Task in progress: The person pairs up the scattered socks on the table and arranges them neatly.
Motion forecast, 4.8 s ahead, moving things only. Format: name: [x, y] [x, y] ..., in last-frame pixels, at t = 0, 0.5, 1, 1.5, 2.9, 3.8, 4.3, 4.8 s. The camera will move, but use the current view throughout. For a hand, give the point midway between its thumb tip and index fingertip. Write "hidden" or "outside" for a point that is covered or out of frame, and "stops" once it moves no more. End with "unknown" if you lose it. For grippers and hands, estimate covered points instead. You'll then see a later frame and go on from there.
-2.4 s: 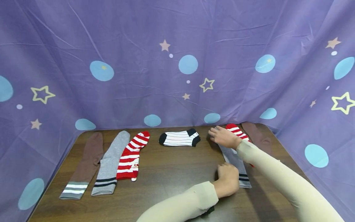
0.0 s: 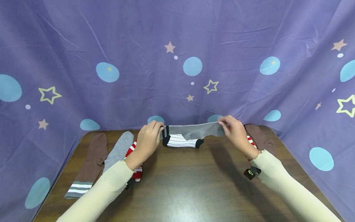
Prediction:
gray sock with black stripes: [194, 131] [188, 137] [189, 145] [187, 147] [187, 156] [188, 159] [188, 157] [187, 156]
left hand: [159, 126] [157, 129] [156, 137] [154, 139] [155, 150] [156, 155] [155, 151] [155, 151]
right hand: [215, 122] [212, 127] [212, 134] [212, 137] [210, 142] [213, 150] stops

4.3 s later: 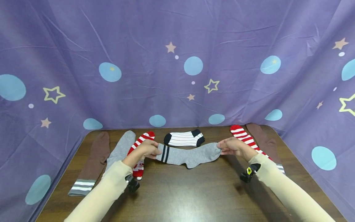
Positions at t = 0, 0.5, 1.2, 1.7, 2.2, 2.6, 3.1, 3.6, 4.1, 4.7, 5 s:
left hand: [156, 150] [156, 150] [156, 150] [156, 148] [156, 149] [155, 150] [155, 151] [154, 152] [153, 152] [153, 150] [142, 147]

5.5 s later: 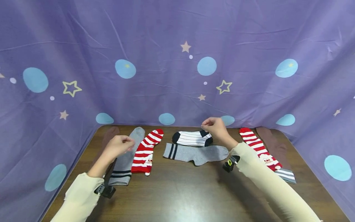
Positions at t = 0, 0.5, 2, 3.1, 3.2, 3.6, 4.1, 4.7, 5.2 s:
gray sock with black stripes: [126, 159] [126, 159] [126, 159] [126, 159] [126, 159] [126, 159] [124, 154] [123, 151] [129, 141]
left hand: [130, 143] [126, 159] [124, 178] [113, 170] [112, 170] [112, 172] [111, 173] [109, 162] [116, 148]
right hand: [199, 127] [168, 126] [136, 131] [127, 133] [127, 134] [124, 137] [125, 140] [124, 130] [135, 122]

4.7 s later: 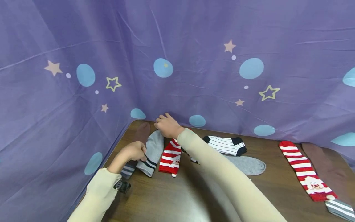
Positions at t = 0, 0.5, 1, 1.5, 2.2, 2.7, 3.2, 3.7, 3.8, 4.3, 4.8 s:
gray sock with black stripes: [154, 150] [161, 140] [175, 132] [191, 131] [214, 139] [222, 147] [225, 149] [225, 145] [225, 144] [226, 150] [226, 147]
left hand: [140, 158] [147, 145] [156, 133] [165, 130] [184, 133] [190, 143] [188, 146] [193, 136] [195, 135] [206, 132] [209, 131]
right hand: [155, 128] [166, 122] [193, 123] [206, 126] [229, 137] [238, 143] [241, 146] [242, 148] [242, 150] [229, 140] [215, 143]

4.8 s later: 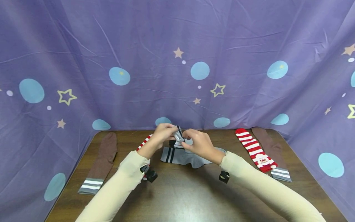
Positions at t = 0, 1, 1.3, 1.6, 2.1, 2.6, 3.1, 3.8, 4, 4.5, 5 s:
gray sock with black stripes: [187, 141] [185, 136] [185, 136] [184, 135] [172, 134] [174, 135] [179, 136] [187, 144] [188, 145] stops
left hand: [173, 130] [177, 120] [168, 115] [159, 113] [154, 113] [156, 114] [150, 118] [153, 138] [155, 140] stops
right hand: [178, 140] [182, 135] [189, 138] [197, 139] [200, 141] [184, 148] [195, 137] [208, 136] [210, 136] [211, 134] [213, 136]

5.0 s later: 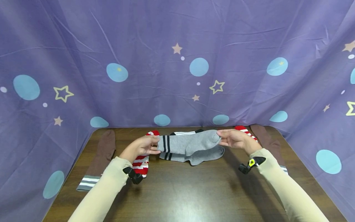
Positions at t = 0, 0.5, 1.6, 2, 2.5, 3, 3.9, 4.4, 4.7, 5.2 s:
gray sock with black stripes: [189, 144] [190, 144] [194, 152] [193, 152] stops
left hand: [156, 139] [156, 141] [162, 146] [162, 147] [161, 149] [160, 149] [160, 151] stops
right hand: [212, 133] [215, 134] [219, 142] [217, 144] [214, 145] [215, 146] [215, 147] [215, 146] [215, 147] [217, 149]

